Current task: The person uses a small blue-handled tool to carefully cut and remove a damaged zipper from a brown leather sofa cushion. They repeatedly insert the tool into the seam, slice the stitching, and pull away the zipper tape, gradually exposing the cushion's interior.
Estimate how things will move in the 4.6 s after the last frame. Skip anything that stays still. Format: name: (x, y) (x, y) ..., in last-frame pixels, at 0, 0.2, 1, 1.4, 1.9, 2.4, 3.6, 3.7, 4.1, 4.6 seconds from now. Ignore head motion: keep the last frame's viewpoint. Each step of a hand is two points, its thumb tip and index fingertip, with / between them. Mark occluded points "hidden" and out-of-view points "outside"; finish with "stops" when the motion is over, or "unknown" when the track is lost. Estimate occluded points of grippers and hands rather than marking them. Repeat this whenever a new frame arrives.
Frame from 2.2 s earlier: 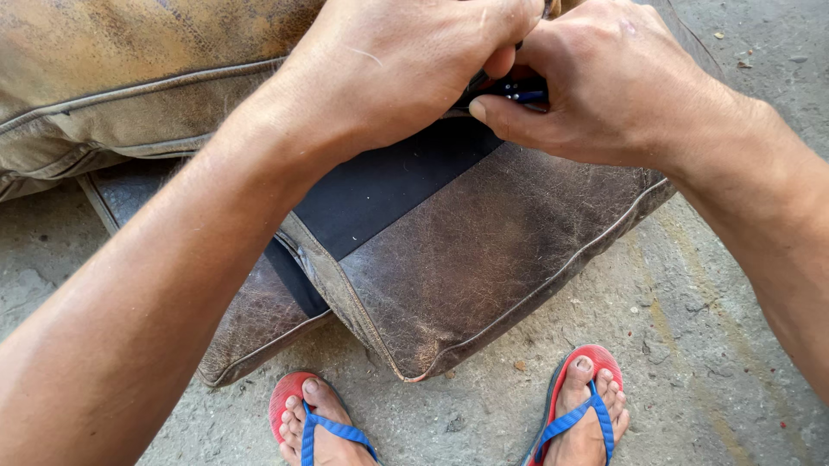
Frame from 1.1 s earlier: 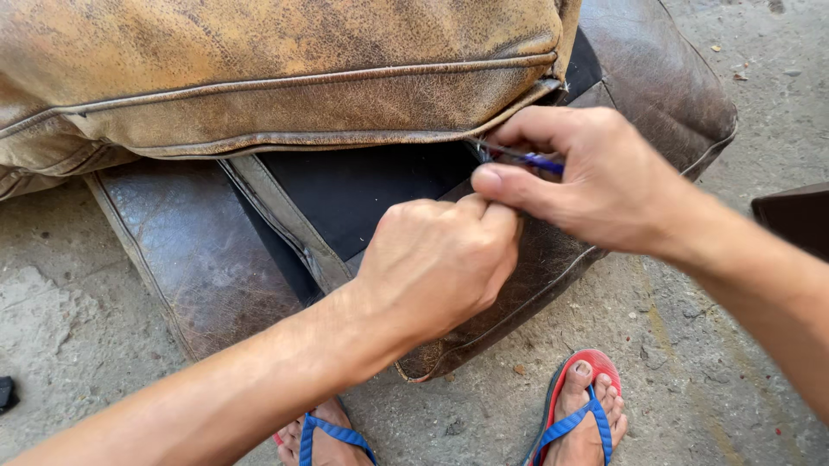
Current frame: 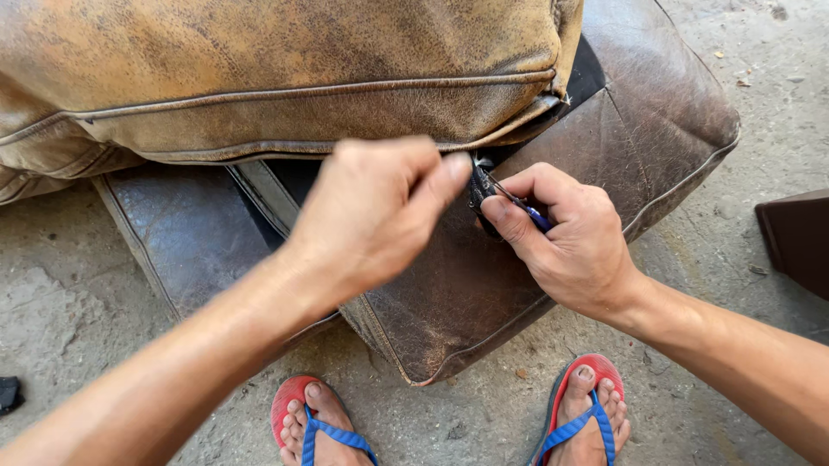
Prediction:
blue-handled thread snips: (526, 207) (524, 210) (535, 127) (523, 109) (538, 125) (554, 112) hidden hidden (530, 91) (653, 8)
worn tan leather cushion: (278, 67) (281, 73) (274, 92) (267, 86) (279, 73) (284, 43) outside stops
black zipper strip: (482, 192) (481, 198) (485, 177) (488, 156) (482, 163) (480, 162) (501, 94) (493, 89) (510, 71) (570, 49)
left hand: (462, 162)/(427, 187) (474, 161)/(479, 187) (481, 145)/(479, 145) (487, 125)/(482, 130) (484, 127)/(480, 136) (489, 115)/(474, 134) (501, 109)/(486, 118) (495, 99)/(471, 111) (516, 85)/(485, 97) outside/(516, 21)
right hand: (492, 207)/(500, 200) (490, 208)/(498, 201) (519, 122)/(522, 114) (516, 97)/(530, 94) (514, 114)/(520, 107) (532, 101)/(537, 97) (541, 9)/(546, 26) outside (505, 91)/(517, 51) (591, 46)/(598, 41)

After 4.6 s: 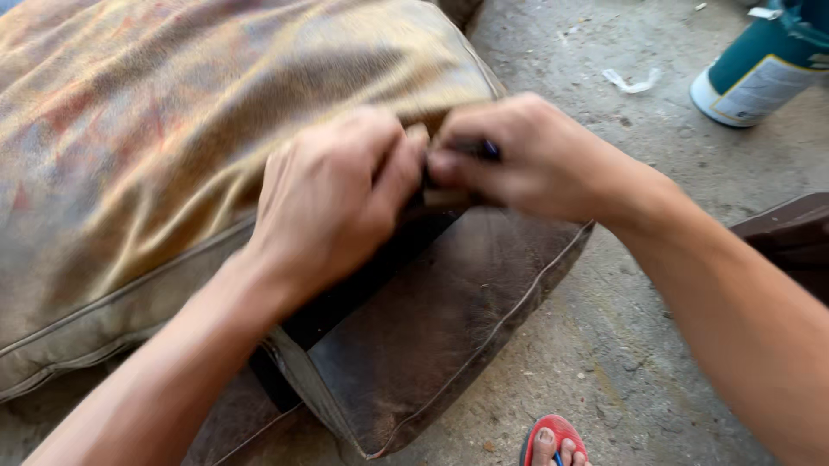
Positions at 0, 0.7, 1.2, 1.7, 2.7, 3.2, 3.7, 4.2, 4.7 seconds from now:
blue-handled thread snips: (477, 148) (463, 151) (462, 154) (473, 135) (424, 217) (493, 251) (511, 252) (523, 235) (487, 211)
worn tan leather cushion: (207, 149) (220, 111) (226, 124) (266, 101) (267, 94) (222, 140) (220, 144) (244, 155) (258, 160)
black zipper strip: (425, 181) (424, 194) (468, 199) (447, 156) (453, 160) (498, 186) (489, 176) stops
left hand: (416, 148)/(389, 167) (441, 195)/(421, 189) (390, 202)/(400, 171) (371, 199)/(381, 173) (369, 209)/(377, 189) (460, 217)/(432, 209) (472, 185)/(467, 182) (473, 176)/(464, 183) (475, 175)/(466, 180)
right hand: (445, 173)/(452, 167) (431, 165)/(439, 165) (431, 166)/(443, 172) (426, 148)/(437, 135) (425, 198)/(422, 185) (473, 246)/(471, 225) (483, 240)/(483, 209) (497, 264)/(498, 212) (497, 213)/(490, 195)

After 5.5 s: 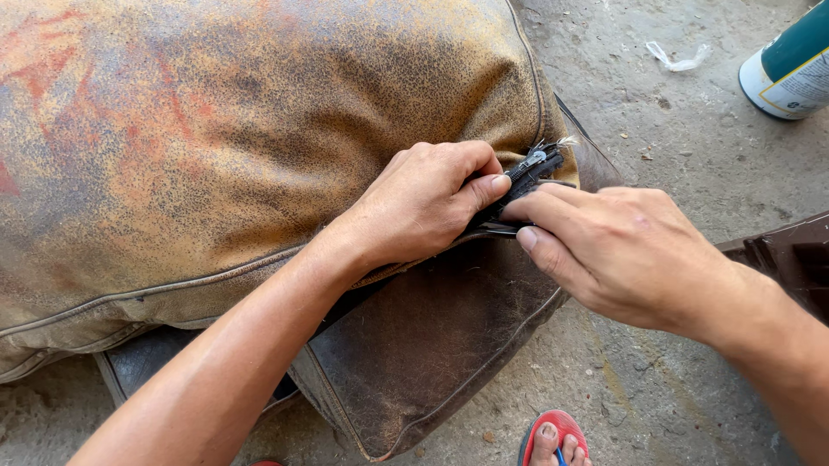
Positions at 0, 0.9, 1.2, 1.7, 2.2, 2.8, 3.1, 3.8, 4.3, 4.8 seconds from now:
blue-handled thread snips: (510, 229) (551, 236) (540, 230) (536, 228) (536, 233) (541, 251) (559, 227) (592, 264) (577, 226) (517, 197)
worn tan leather cushion: (253, 149) (258, 149) (257, 152) (260, 148) (258, 147) (269, 151) (268, 147) (270, 151) (269, 150) (263, 151)
black zipper strip: (525, 175) (526, 176) (521, 176) (519, 173) (520, 174) (537, 181) (537, 168) (514, 245) (522, 228) (514, 225)
left hand: (506, 181)/(494, 182) (510, 186)/(497, 184) (505, 184)/(493, 183) (503, 185)/(489, 185) (502, 185)/(489, 186) (520, 200)/(515, 186) (510, 194)/(516, 175) (504, 224)/(482, 214) (498, 217)/(490, 209) (494, 219)/(481, 208)
right hand: (523, 247)/(516, 214) (520, 243)/(518, 226) (512, 239)/(514, 224) (509, 242)/(510, 229) (511, 244)/(514, 230) (527, 267)/(512, 246) (566, 236)/(567, 228) (560, 291)/(575, 268) (598, 210)/(585, 201) (534, 200)/(528, 191)

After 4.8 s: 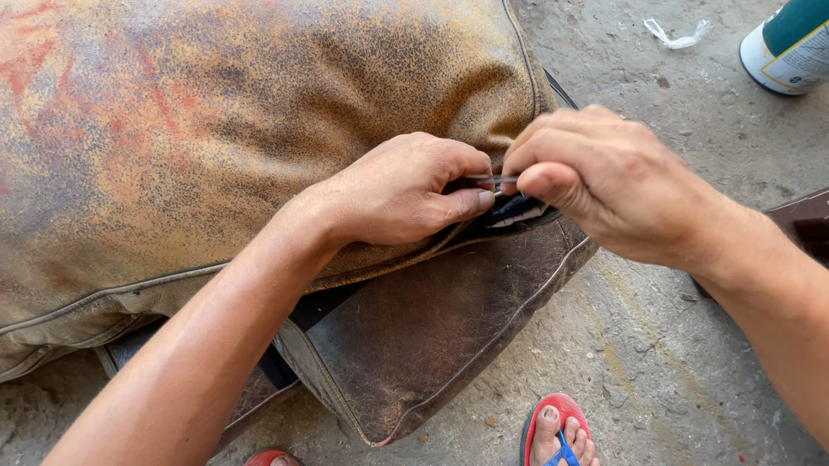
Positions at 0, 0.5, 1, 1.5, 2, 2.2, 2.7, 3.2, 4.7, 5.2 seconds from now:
blue-handled thread snips: (508, 181) (517, 201) (555, 202) (551, 205) (552, 200) (549, 179) (515, 201) (503, 205) (496, 200) (498, 200)
worn tan leather cushion: (251, 142) (257, 143) (258, 142) (255, 141) (256, 141) (258, 140) (252, 142) (260, 147) (276, 155) (280, 150)
black zipper strip: (508, 211) (507, 218) (496, 222) (494, 225) (489, 225) (507, 215) (493, 218) stops
right hand: (524, 184)/(519, 176) (525, 197)/(543, 202) (503, 202)/(530, 203) (513, 207)/(536, 205) (542, 224)/(557, 184) (548, 199)/(559, 166) (523, 216)/(543, 196) (515, 211)/(549, 198) (507, 211)/(550, 192) (504, 210)/(545, 194)

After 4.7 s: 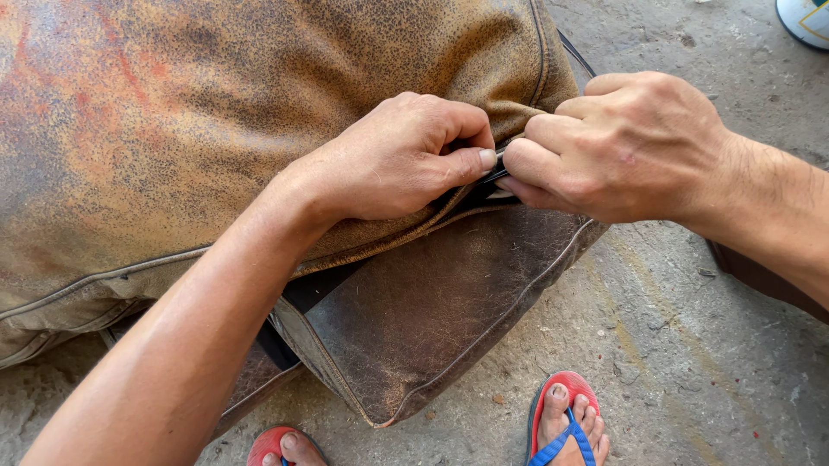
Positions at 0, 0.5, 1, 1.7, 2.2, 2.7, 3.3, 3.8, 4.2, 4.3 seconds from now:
blue-handled thread snips: (499, 173) (502, 173) (490, 178) (483, 170) stops
black zipper strip: (482, 190) (488, 192) (466, 198) (461, 194) stops
left hand: (492, 163)/(479, 160) (484, 180)/(462, 169) (461, 183)/(449, 181) stops
right hand: (512, 185)/(559, 163) (508, 184)/(553, 165) (511, 187)/(554, 165) (500, 181)/(547, 156) (504, 176)/(547, 150) (494, 178)/(539, 152) (495, 180)/(537, 158) stops

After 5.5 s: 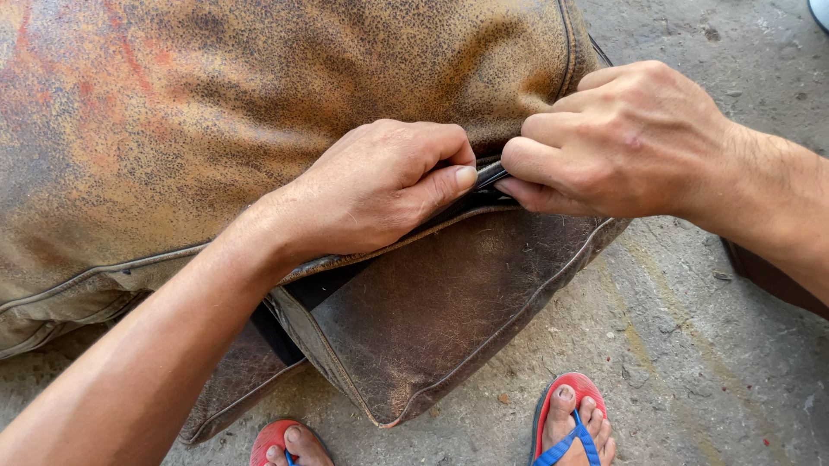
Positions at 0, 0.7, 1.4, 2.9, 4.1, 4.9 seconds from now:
blue-handled thread snips: (494, 175) (485, 177) (481, 176) (471, 184) (456, 196) (527, 275)
worn tan leather cushion: (271, 119) (273, 119) (260, 119) (261, 127) (263, 130) (249, 121)
black zipper strip: (471, 199) (464, 200) (460, 200) (451, 205) (442, 214) (477, 232)
right hand: (510, 181)/(555, 160) (500, 186)/(545, 161) (499, 191)/(546, 166) (486, 193)/(531, 166) (472, 197)/(523, 175) (504, 294)/(517, 263)

